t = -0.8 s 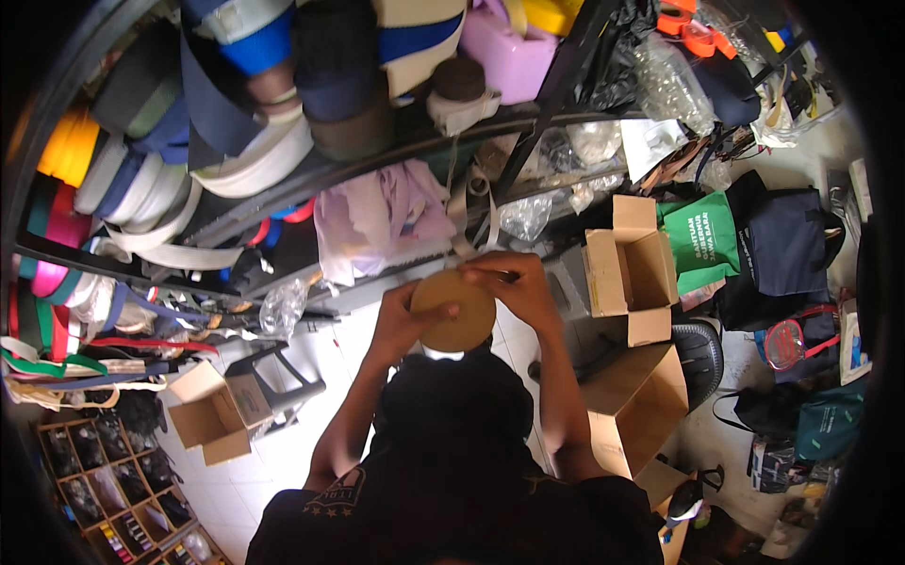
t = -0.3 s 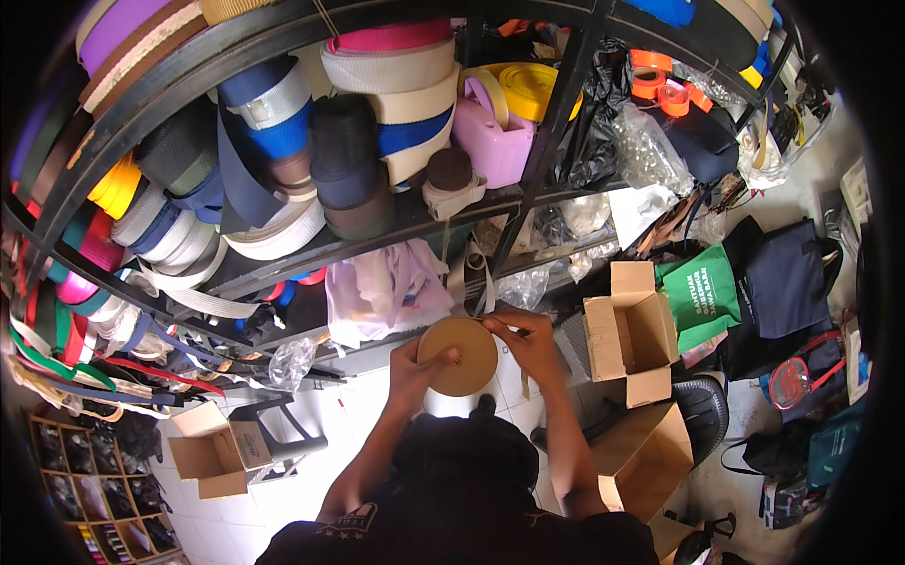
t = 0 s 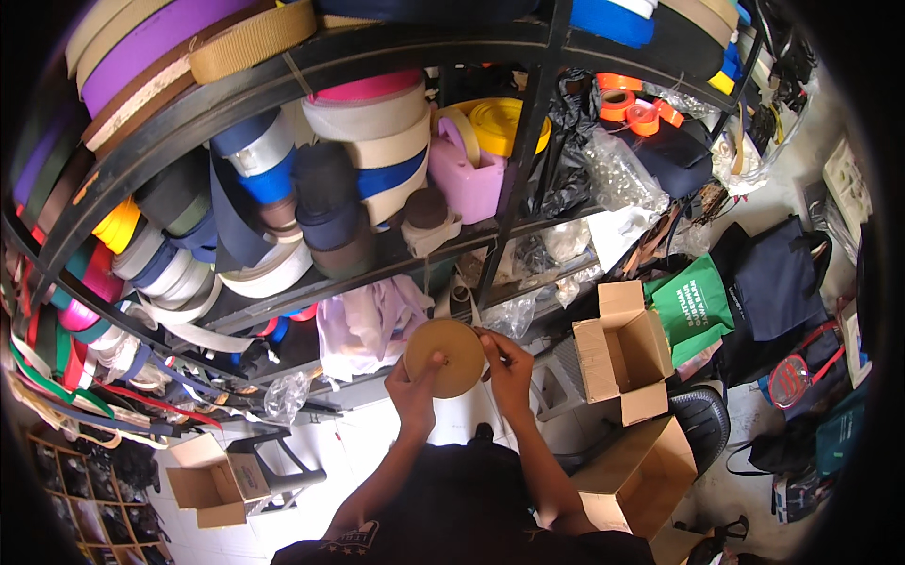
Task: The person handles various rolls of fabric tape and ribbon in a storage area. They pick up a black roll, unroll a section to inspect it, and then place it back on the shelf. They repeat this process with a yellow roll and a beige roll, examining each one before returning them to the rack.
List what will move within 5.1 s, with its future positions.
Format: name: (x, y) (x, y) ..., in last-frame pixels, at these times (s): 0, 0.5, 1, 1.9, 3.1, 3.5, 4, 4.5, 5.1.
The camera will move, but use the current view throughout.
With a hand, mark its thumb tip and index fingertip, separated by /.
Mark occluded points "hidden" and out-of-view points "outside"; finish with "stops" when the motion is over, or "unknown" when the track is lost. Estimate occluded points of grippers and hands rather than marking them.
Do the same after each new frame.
tan webbing roll: (444, 357) (434, 348) (479, 358) (490, 359) (541, 272) (587, 201) (558, 102) (505, 110) (507, 109)
left hand: (438, 354)/(430, 345) (427, 348)/(416, 339) (444, 352)/(446, 346) (468, 345)/(471, 342) (530, 269)/(510, 252) (570, 245)/(525, 199) (476, 144)/(462, 119) (494, 132)/(468, 116) (495, 135)/(469, 114)
right hand: (484, 340)/(478, 332) (478, 350)/(477, 335) (501, 337)/(499, 324) (516, 325)/(515, 317) (524, 327)/(593, 265) (567, 244)/(634, 199) (547, 132)/(582, 94) (521, 126)/(532, 91) (523, 126)/(536, 90)

